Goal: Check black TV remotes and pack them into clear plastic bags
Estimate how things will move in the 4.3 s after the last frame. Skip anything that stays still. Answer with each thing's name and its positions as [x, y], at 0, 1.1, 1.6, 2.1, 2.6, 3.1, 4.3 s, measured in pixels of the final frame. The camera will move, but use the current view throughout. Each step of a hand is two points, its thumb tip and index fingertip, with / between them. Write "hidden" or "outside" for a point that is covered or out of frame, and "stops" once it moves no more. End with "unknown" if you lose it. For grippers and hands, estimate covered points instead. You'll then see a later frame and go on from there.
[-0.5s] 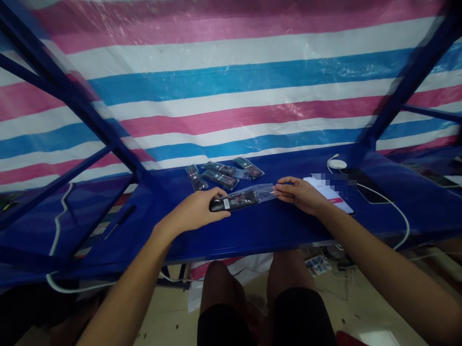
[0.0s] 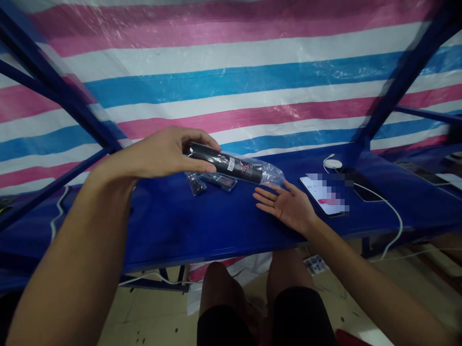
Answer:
black TV remote: [227, 164] [256, 190] [275, 182] [241, 193] [237, 235] [239, 241] [243, 229]
clear plastic bag: [238, 167] [211, 144] [214, 201] [242, 206] stops
left hand: [215, 165]/[216, 149] [205, 127]/[197, 110] [194, 204]/[193, 196] [243, 196]/[243, 189] [247, 222]/[249, 222] [251, 225]/[254, 230] [221, 240]/[221, 224]
right hand: [280, 179]/[264, 183] [270, 194]/[264, 189] [291, 189]/[287, 179] [248, 216]/[251, 204] [248, 221]/[248, 208] [246, 222]/[248, 217] [272, 217]/[266, 213]

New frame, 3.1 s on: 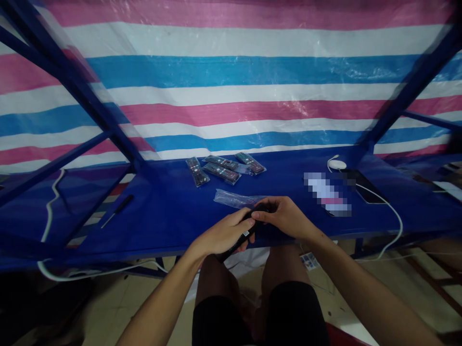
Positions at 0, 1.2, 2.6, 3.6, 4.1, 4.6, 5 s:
black TV remote: [244, 234] [247, 222] [246, 219] [248, 220] [300, 200] [297, 204] [290, 204]
clear plastic bag: [237, 200] [237, 200] [237, 200] [237, 200] [237, 200] [223, 197] [217, 199]
left hand: [257, 218]/[259, 223] [225, 231]/[225, 216] [222, 226]/[222, 213] [228, 233]/[231, 213] [287, 219]/[279, 211] [269, 205]/[267, 190] [262, 208]/[261, 192]
right hand: [252, 215]/[253, 211] [278, 212]/[270, 207] [270, 230]/[265, 214] [269, 225]/[262, 208] [301, 190]/[294, 191] [296, 215]/[298, 199] [292, 212]/[285, 197]

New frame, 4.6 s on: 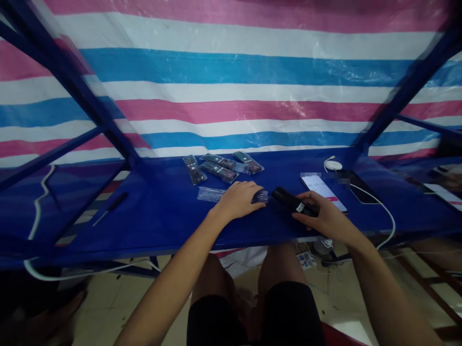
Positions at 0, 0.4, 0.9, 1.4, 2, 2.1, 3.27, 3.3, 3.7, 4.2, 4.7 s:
black TV remote: [295, 204] [287, 203] [280, 203] [287, 202] [279, 197] [279, 193] [247, 202] [248, 202] [249, 202] [231, 202] [226, 203]
left hand: [266, 204]/[265, 189] [260, 207]/[259, 192] [243, 211]/[242, 180] [199, 207]/[201, 194] [198, 207]/[202, 196] [199, 207]/[202, 196] [199, 207]/[202, 197] [199, 207]/[202, 196] [198, 206]/[195, 188] [198, 206]/[195, 190] [199, 212]/[198, 191]
right hand: [293, 215]/[295, 199] [289, 211]/[282, 197] [284, 210]/[274, 197] [291, 210]/[281, 195] [282, 203]/[273, 190] [283, 201]/[274, 188] [255, 210]/[248, 192] [255, 211]/[248, 191] [267, 210]/[264, 201] [255, 206]/[251, 194] [247, 206]/[248, 189]

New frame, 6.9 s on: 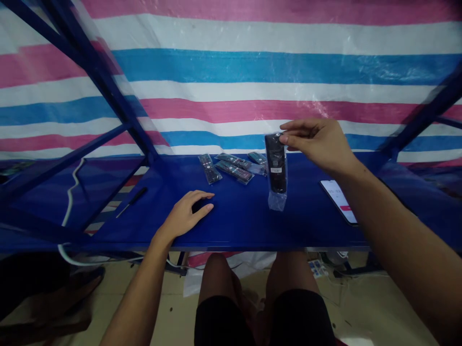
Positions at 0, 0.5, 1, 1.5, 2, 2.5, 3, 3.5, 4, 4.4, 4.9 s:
black TV remote: [276, 164] [275, 175] [265, 183] [261, 201] [261, 213] [261, 214] [261, 215] [260, 216] stops
clear plastic bag: [276, 173] [275, 164] [265, 173] [261, 194] [261, 207] [261, 209] [261, 210] [260, 211] [260, 213] [259, 215] [260, 217]
left hand: [213, 205]/[215, 197] [213, 195]/[216, 191] [246, 165]/[246, 150] [262, 167]/[261, 165] [265, 168]/[266, 173] [265, 179]/[266, 176] [268, 175]/[268, 179] [265, 181]/[264, 179] [264, 179]/[265, 181] [260, 176]/[264, 178] [260, 179]/[265, 181]
right hand: [278, 139]/[280, 130] [281, 130]/[283, 114] [276, 134]/[277, 126] [274, 156]/[265, 155] [272, 164]/[267, 162] [271, 171]/[267, 168] [267, 174]/[267, 177] [268, 177]/[265, 175] [268, 179]/[264, 179] [262, 177]/[264, 180] [263, 179]/[263, 181]

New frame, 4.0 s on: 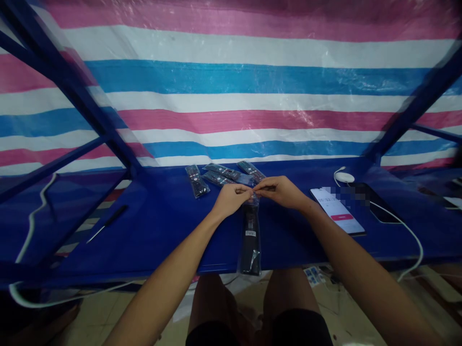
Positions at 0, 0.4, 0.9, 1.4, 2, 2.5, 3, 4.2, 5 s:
black TV remote: [250, 235] [250, 236] [250, 236] [250, 236] [250, 236] [250, 239] [250, 240] [249, 239] [251, 225]
clear plastic bag: [250, 230] [250, 231] [250, 233] [250, 233] [250, 233] [250, 235] [250, 236] [249, 231] [251, 218]
left hand: [253, 192]/[255, 194] [249, 189]/[253, 191] [249, 192]/[255, 193] [252, 192]/[255, 201] [251, 192]/[255, 199] [250, 195]/[253, 196] [251, 195]/[252, 199] [252, 187]/[253, 192] [248, 187]/[245, 187]
right hand: [257, 193]/[253, 192] [251, 190]/[253, 193] [252, 192]/[253, 194] [254, 192]/[254, 194] [257, 191]/[257, 193] [258, 190]/[257, 192] [257, 191]/[256, 191] [257, 182]/[252, 180] [253, 192]/[249, 190]

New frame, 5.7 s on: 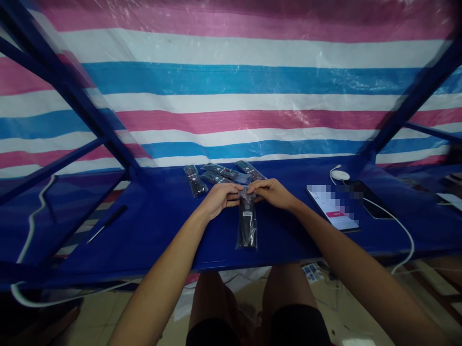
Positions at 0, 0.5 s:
left hand: [240, 190]/[244, 189] [249, 195]/[247, 186]

